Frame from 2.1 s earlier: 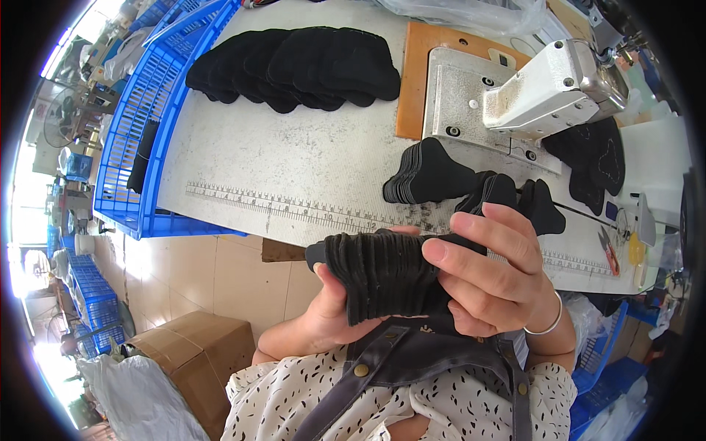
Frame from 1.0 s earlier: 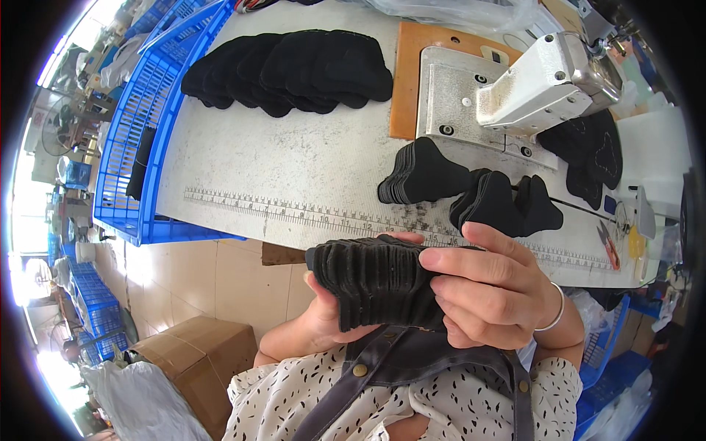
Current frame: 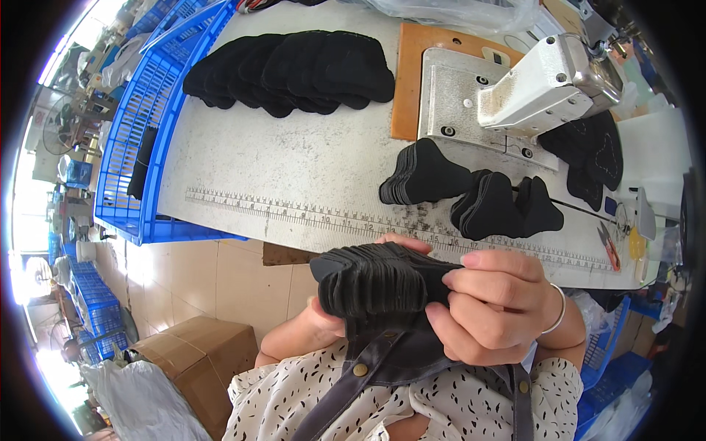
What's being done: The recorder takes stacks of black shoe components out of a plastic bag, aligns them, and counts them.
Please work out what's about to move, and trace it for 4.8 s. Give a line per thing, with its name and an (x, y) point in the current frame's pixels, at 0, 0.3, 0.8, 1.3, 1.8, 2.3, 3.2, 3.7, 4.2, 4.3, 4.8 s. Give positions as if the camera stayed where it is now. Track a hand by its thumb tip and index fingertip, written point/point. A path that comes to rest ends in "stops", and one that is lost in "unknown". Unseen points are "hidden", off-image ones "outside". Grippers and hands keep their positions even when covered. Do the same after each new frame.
left hand: (386, 289)/(420, 244) (404, 270)/(421, 256) (348, 307)/(429, 251) (278, 314)/(426, 247) (297, 302)/(429, 248) (336, 291)/(427, 248) (300, 300)/(428, 246) (332, 282)/(425, 250) (279, 297)/(425, 248) stops
right hand: (446, 320)/(440, 321) (444, 313)/(439, 320) (437, 312)/(449, 322) (435, 318)/(460, 314) (439, 323)/(447, 315) (437, 321)/(447, 314) (434, 317)/(455, 309) (437, 318)/(443, 310) stops

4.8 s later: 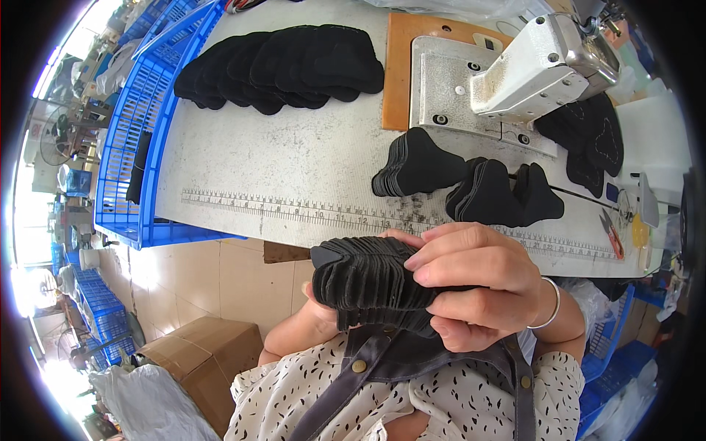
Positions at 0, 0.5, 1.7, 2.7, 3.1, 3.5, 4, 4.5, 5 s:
thick stack of black shoe components: (383, 283) (385, 281) (386, 283) (379, 317) (377, 323) (375, 317) (378, 316) (380, 316) (380, 310)
left hand: (274, 294)/(416, 238) (335, 274)/(421, 240) (308, 294)/(431, 238) (260, 363)/(418, 263) (261, 368)/(415, 273) (297, 364)/(422, 275) (302, 358)/(423, 271) (312, 354)/(428, 269) (277, 343)/(429, 261)
right hand: (431, 314)/(437, 308) (441, 307)/(437, 300) (480, 338)/(440, 294) (457, 378)/(453, 349) (452, 391)/(452, 361) (450, 369)/(444, 355) (442, 379)/(449, 345) (441, 376)/(451, 342) (441, 373)/(448, 339)

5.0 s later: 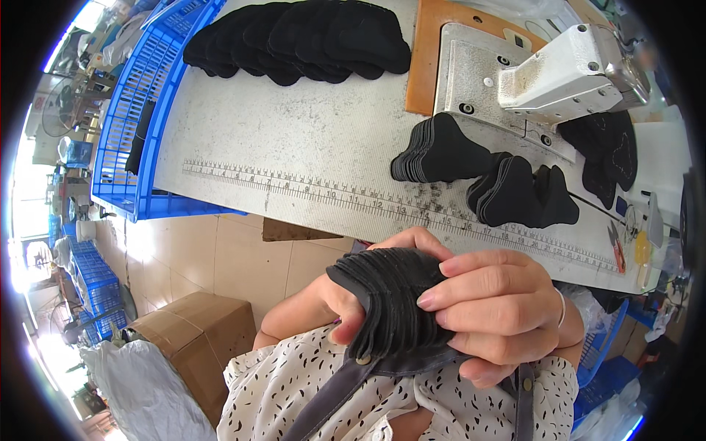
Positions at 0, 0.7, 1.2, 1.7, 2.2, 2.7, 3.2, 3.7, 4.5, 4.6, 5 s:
thick stack of black shoe components: (397, 303) (421, 277) (423, 274) (422, 269) (417, 267) (418, 283) stops
left hand: (282, 334)/(447, 254) (335, 285)/(458, 239) (392, 275)/(446, 253) (352, 228)/(454, 237) (348, 232)/(447, 233) (409, 255)/(463, 236) (401, 273)/(454, 240) (360, 282)/(456, 240) (402, 279)/(450, 241) (402, 279)/(452, 240) (396, 281)/(458, 242)
right hand: (458, 375)/(463, 338) (469, 317)/(481, 297) (469, 307)/(480, 289) (468, 292)/(466, 264) (468, 295)/(465, 264) (474, 334)/(465, 306) (474, 336)/(464, 307) (471, 334)/(466, 311) (462, 319)/(472, 305) (462, 321)/(472, 307) (462, 331)/(463, 308)

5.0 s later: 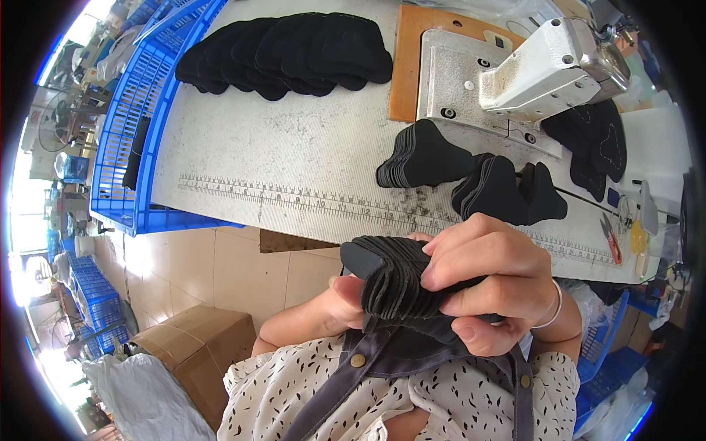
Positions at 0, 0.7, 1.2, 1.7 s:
thick stack of black shoe components: (406, 286) (408, 291) (409, 297) (419, 280)
left hand: (382, 283)/(446, 244) (343, 302)/(442, 252) (385, 364)/(388, 232) (379, 356)/(403, 197)
right hand: (448, 329)/(449, 306) (437, 324)/(441, 313) (415, 318)/(428, 287) (424, 296)/(452, 235)

